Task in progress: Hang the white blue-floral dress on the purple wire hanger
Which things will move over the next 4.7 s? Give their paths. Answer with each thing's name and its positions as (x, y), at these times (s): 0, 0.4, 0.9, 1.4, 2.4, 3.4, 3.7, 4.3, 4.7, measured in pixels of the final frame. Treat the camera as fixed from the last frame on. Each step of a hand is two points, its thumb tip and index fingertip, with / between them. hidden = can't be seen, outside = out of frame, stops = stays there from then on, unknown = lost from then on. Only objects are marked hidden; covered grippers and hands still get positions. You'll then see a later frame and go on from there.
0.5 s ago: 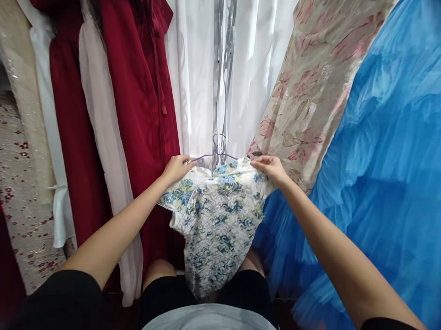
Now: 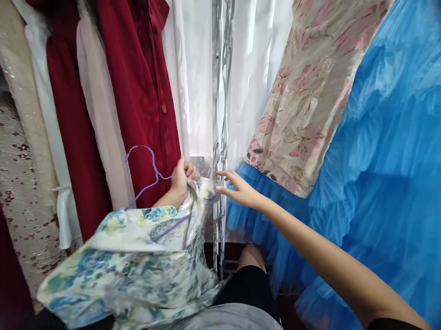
white blue-floral dress: (148, 266) (214, 232) (223, 226) (218, 228) (232, 218) (230, 219) (231, 211) (234, 227) (231, 244)
purple wire hanger: (162, 194) (221, 169) (225, 167) (229, 176) stops
left hand: (183, 153)/(186, 174) (214, 170)/(214, 169) (193, 209)/(192, 207) (201, 236)/(201, 233) (235, 236)/(235, 234) (229, 167)/(230, 170) (188, 162)/(190, 165) (206, 213)/(206, 219) (240, 208)/(243, 211)
right hand: (216, 189)/(214, 180) (270, 175)/(266, 180) (270, 172)/(267, 178) (245, 227)/(242, 231) (233, 222)/(233, 231) (232, 179)/(233, 186) (229, 196)/(230, 203) (252, 221)/(256, 228) (232, 227)/(239, 229)

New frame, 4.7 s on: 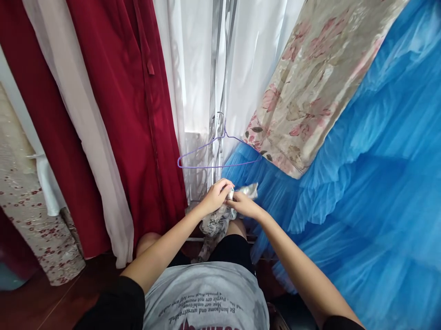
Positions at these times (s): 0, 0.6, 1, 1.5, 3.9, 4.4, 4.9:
white blue-floral dress: (220, 218) (218, 234) (209, 195) (198, 199) hidden hidden (204, 199)
purple wire hanger: (222, 152) (222, 152) (222, 152) (221, 151) hidden hidden (211, 152)
left hand: (231, 186)/(234, 188) (192, 213)/(184, 215) (175, 166)/(177, 166) (185, 153)/(186, 151) unknown
right hand: (222, 204)/(229, 206) (243, 204)/(240, 202) (233, 166)/(232, 168) (227, 176)/(228, 180) (284, 266)/(225, 225) (240, 230)/(228, 232) (225, 217)/(220, 220)

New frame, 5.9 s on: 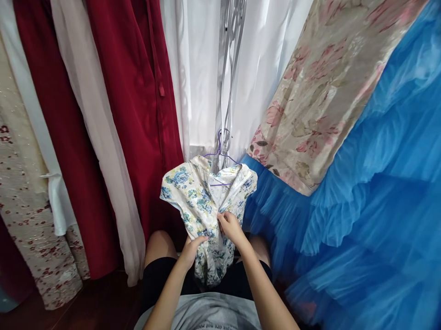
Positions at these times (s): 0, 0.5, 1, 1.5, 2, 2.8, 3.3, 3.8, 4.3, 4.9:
white blue-floral dress: (209, 213) (207, 215) (214, 204) (206, 204) (209, 198) (204, 189) (206, 187) (219, 200) (219, 223) (241, 275)
left hand: (208, 237)/(207, 225) (188, 229)/(179, 226) (218, 221)/(219, 221) (212, 220)/(214, 220) (215, 225)/(214, 227) (212, 171)/(214, 168) (207, 153)/(207, 154) (163, 185)/(163, 190) (191, 209)/(195, 210) (240, 240)/(246, 229)
right hand: (216, 213)/(220, 221) (222, 217)/(222, 225) (223, 217)/(225, 226) (217, 215)/(218, 223) (219, 174)/(218, 183) (216, 169)/(216, 176) (216, 179)/(218, 186) (222, 204)/(226, 210) (234, 239)/(239, 251) (250, 248)/(242, 244)

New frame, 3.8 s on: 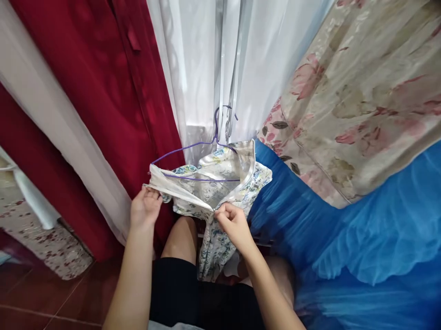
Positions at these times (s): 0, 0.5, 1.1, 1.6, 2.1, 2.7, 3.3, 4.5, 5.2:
white blue-floral dress: (214, 204) (210, 237) outside (209, 305) (227, 293) (220, 228) (214, 210) (209, 215) (195, 220)
purple wire hanger: (210, 160) (210, 160) (210, 160) (210, 160) (210, 160) (210, 160) (212, 157) (208, 149) (191, 150)
left hand: (146, 183)/(146, 188) (171, 226)/(178, 224) (231, 288)/(243, 260) (176, 285)/(168, 296) (185, 289)/(184, 276) (186, 233)/(178, 240) (162, 171)/(163, 169) (180, 144)/(177, 149) (167, 140)/(164, 146)
right hand: (215, 213)/(221, 221) (228, 254)/(234, 269) (244, 305)/(235, 281) (243, 325)/(238, 276) (277, 245)/(282, 247) (243, 155)/(245, 159) (245, 165)/(237, 161) (230, 147)/(244, 154) (210, 165)/(210, 168)

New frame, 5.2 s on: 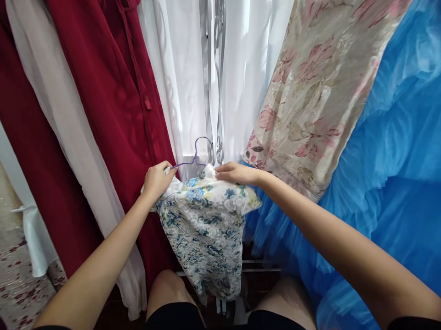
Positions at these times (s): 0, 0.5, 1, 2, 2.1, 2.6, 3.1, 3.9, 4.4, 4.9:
white blue-floral dress: (205, 229) (131, 289) (229, 256) (216, 237) (218, 236) (221, 237) (227, 232) (227, 227) (225, 222) (235, 232)
purple wire hanger: (196, 171) (137, 222) (232, 182) (226, 182) stops
left hand: (177, 166)/(173, 171) (178, 168)/(187, 190) (171, 200)/(194, 202) (202, 259)/(200, 247) (204, 259)/(203, 248) (208, 257)/(205, 248) (227, 259)/(223, 255) (223, 212)/(223, 202) (188, 165)/(190, 167) (196, 223)/(197, 227)
right hand: (214, 179)/(214, 182) (207, 200)/(206, 195) (281, 191)/(278, 195) (219, 248)/(221, 263) (221, 247)/(224, 260) (236, 249)/(238, 256) (230, 257)/(234, 266) (237, 187)/(241, 192) (228, 202)/(232, 207) (257, 233)/(258, 238)

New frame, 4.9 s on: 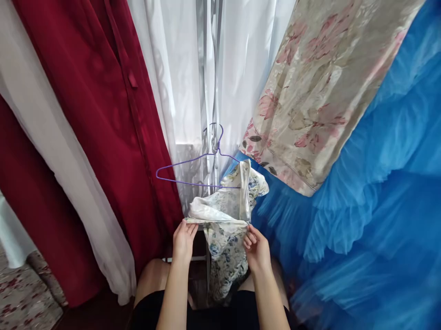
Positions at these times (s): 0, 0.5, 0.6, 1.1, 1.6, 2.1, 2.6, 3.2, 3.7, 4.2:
white blue-floral dress: (227, 225) (232, 255) (225, 270) (236, 286) (202, 225) (207, 229) (198, 234) (218, 229) (229, 222) (211, 226)
purple wire hanger: (210, 171) (210, 171) (210, 171) (210, 171) (210, 171) (225, 174) (219, 179) (221, 171) (219, 169) (215, 169)
left hand: (187, 216)/(189, 220) (234, 228)/(235, 231) (224, 229)/(228, 228) (203, 286)/(199, 287) (167, 201)/(167, 204) (183, 167)/(185, 163) (194, 169)/(194, 168) (202, 160)/(199, 170) (180, 172)/(182, 176) (168, 174)/(164, 184)
right hand: (249, 226)/(250, 231) (245, 227)/(228, 235) (236, 238)/(219, 243) (274, 308)/(288, 310) (237, 193)/(234, 177) (236, 198)/(232, 197) (231, 204)/(227, 203) (265, 201)/(273, 177) unknown

